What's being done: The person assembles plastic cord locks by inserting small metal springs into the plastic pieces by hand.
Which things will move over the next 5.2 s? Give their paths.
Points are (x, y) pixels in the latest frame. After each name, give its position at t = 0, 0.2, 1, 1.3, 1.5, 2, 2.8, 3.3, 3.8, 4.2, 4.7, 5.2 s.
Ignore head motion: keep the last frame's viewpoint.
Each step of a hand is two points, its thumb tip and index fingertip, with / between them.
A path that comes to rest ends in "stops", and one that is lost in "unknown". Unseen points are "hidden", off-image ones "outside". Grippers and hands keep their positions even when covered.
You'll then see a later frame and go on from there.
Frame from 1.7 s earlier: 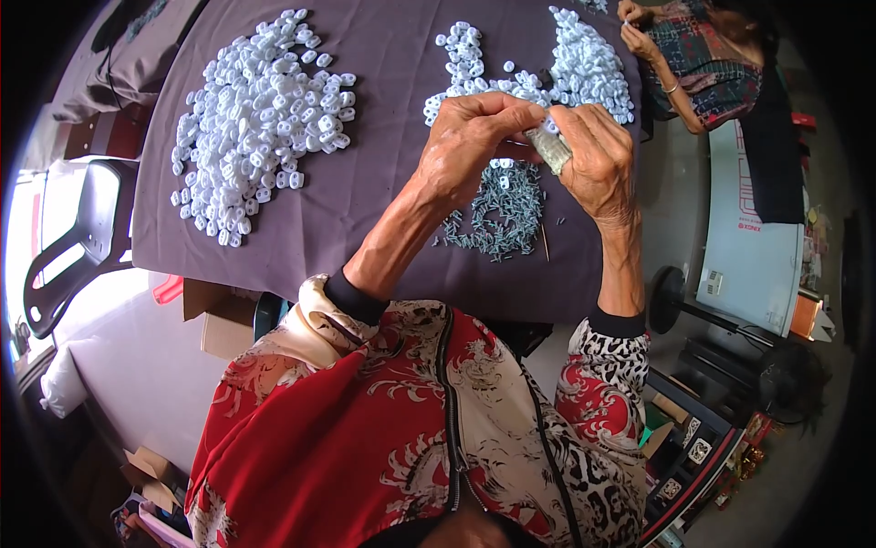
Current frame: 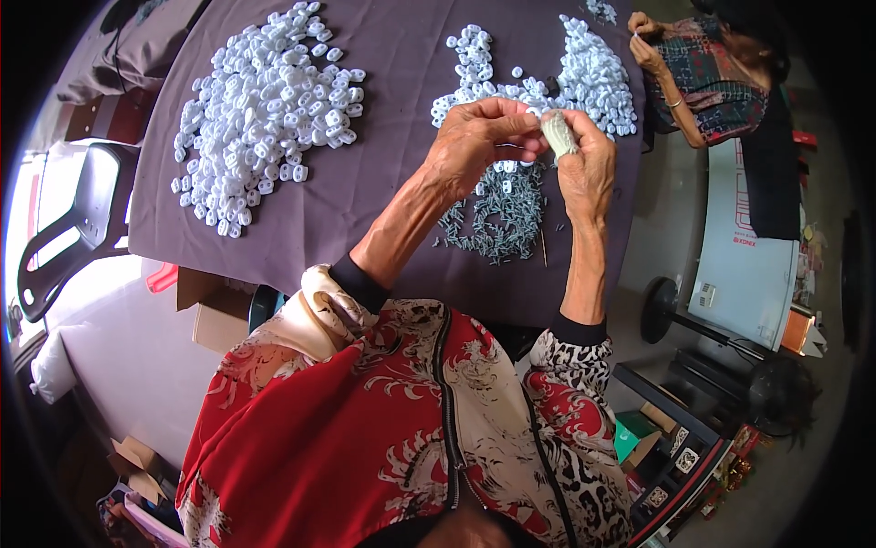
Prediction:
white plastic cord lock: (535, 114) (445, 76) hidden hidden hidden hidden hidden hidden hidden hidden hidden hidden
white plastic cord lock: hidden hidden hidden (450, 135) (463, 129) (467, 112) (531, 120) hidden hidden hidden hidden hidden
small metal spring: hidden hidden hidden hidden hidden (505, 190) (543, 128) (530, 129) (521, 132) (519, 129) (523, 135) (526, 139)
left hand: (526, 114)/(529, 117) (443, 78)/(444, 74) (445, 148)/(444, 139) (447, 133)/(451, 139) (455, 127)/(458, 130) (455, 108)/(460, 111) (517, 111)/(525, 111) (523, 125)/(518, 128) (505, 118)/(505, 124) (507, 123)/(507, 130) (516, 131)/(513, 140) (523, 134)/(521, 140)
right hand: (552, 120)/(544, 118) (546, 129)/(541, 126) (492, 189)/(486, 179) (497, 181)/(491, 172) (481, 182)/(478, 176) (485, 183)/(485, 178) (553, 133)/(552, 123) (539, 135)/(540, 120) (527, 139)/(528, 132) (527, 135)/(529, 130) (524, 146)/(526, 139) (538, 146)/(529, 142)

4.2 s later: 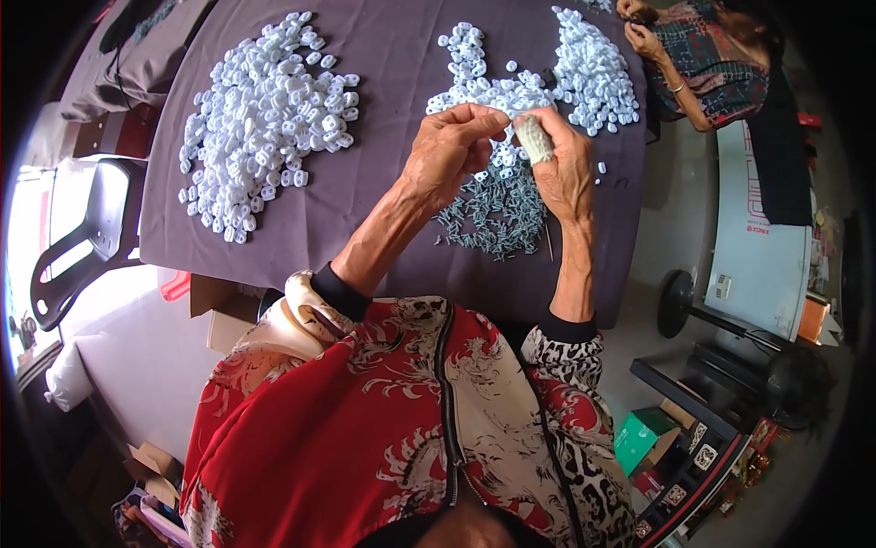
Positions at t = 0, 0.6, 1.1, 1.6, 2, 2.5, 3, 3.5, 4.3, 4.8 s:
small metal spring: (512, 122) (517, 128) (520, 131) (518, 129) (520, 130) (516, 133) (514, 135) (514, 137) (505, 139) (514, 139)
left hand: (499, 116)/(501, 123) (509, 123)/(507, 133) (515, 126)/(515, 132) (510, 123)/(509, 138) (512, 126)/(512, 137) (511, 135)/(509, 136) (507, 136)/(507, 137) (511, 139)/(512, 140) (500, 137)/(499, 141) (502, 138)/(500, 138)
right hand: (521, 127)/(523, 122) (519, 138)/(521, 131) (533, 138)/(523, 134) (524, 137)/(526, 128) (528, 134)/(529, 126) (520, 139)/(516, 141) (522, 145)/(521, 136) (519, 143)/(515, 143) (513, 144)/(507, 142) (526, 143)/(516, 139)

